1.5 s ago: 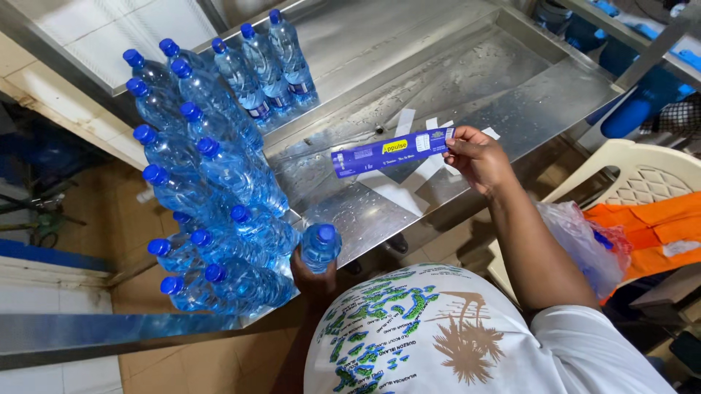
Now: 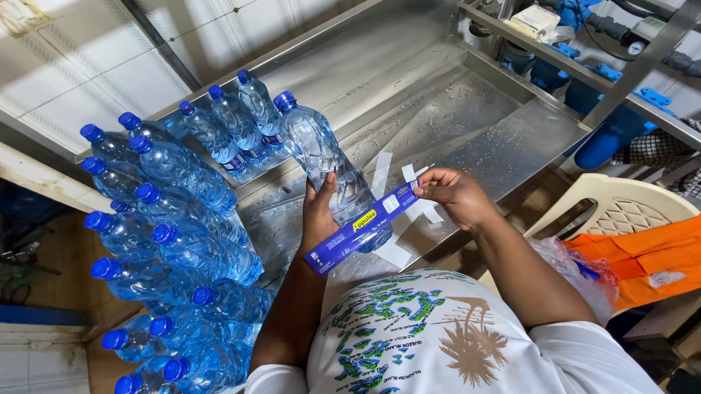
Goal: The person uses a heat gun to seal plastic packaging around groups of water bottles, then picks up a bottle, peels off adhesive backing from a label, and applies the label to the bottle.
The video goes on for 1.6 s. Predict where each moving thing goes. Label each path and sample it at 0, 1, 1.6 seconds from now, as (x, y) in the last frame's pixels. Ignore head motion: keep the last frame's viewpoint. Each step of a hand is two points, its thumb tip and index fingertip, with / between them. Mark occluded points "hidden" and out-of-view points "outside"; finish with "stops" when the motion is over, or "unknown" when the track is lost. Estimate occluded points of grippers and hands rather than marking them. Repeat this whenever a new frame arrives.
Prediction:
purple adhesive bottle label: (366, 222) (363, 228) (355, 242)
left hand: (332, 178)/(318, 162) (324, 187)/(318, 176) (317, 197)/(324, 183)
right hand: (413, 192)/(415, 185) (410, 196)/(412, 190) (400, 204)/(399, 202)

